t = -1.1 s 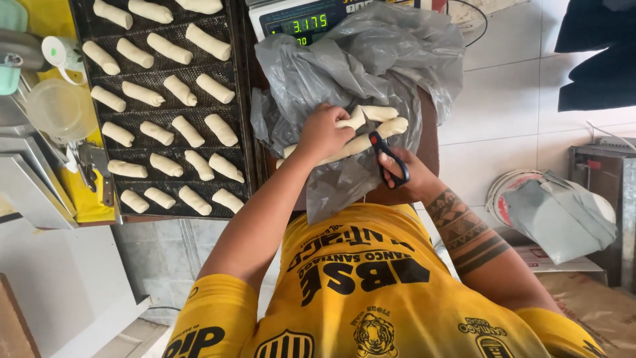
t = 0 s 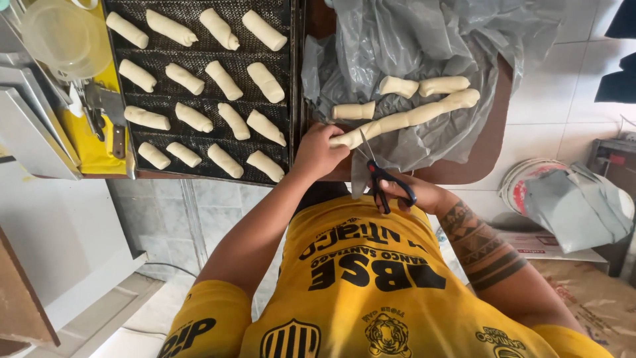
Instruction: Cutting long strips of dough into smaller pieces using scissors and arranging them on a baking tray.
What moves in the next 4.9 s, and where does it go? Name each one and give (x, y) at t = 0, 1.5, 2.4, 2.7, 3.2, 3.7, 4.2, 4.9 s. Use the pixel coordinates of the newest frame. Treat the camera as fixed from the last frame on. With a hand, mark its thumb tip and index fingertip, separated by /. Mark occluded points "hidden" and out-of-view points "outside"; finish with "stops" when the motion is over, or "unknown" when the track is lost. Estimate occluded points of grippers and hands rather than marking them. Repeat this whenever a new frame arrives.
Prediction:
black and red scissors: (377, 175) (422, 153) (461, 157) (452, 143) (441, 144) (425, 137) stops
long dough strip: (409, 117) (442, 109) (448, 103) (455, 100) (455, 100) (440, 104) (483, 73) outside
rolled dough piece: hidden hidden hidden (433, 118) (372, 141) (376, 160) (333, 166) (141, 166)
rolled dough piece: (344, 140) hidden (326, 134) stops
left hand: (349, 150)/(342, 135) (352, 143)/(351, 126) (431, 122)/(422, 104) (433, 131)/(428, 113) (383, 154)/(368, 137) (382, 172)/(374, 156) (340, 180)/(337, 162) (142, 169)/(149, 161)
right hand: (376, 180)/(374, 192) (421, 178)/(421, 180) (477, 167)/(466, 179) (462, 150)/(452, 162) (467, 168)/(471, 135) (454, 114)/(454, 93) (495, 72)/(467, 58) outside

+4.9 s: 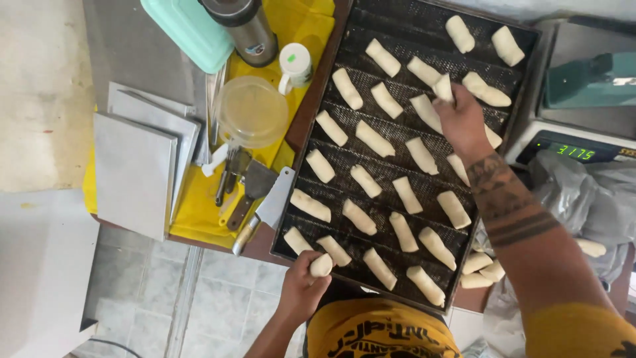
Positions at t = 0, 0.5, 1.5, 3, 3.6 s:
long dough strip: (443, 88) (411, 14) (413, 21) stops
rolled dough piece: (321, 266) (287, 263) (292, 185) outside (368, 6)
left hand: (329, 271)/(329, 261) (293, 271)/(296, 258) (281, 185)/(290, 165) (260, 227)/(267, 218) (291, 219)/(284, 205)
right hand: (439, 99)/(441, 87) (414, 24)/(421, 15) (365, 78)/(354, 106) (341, 18)/outside (478, 233)/(483, 231)

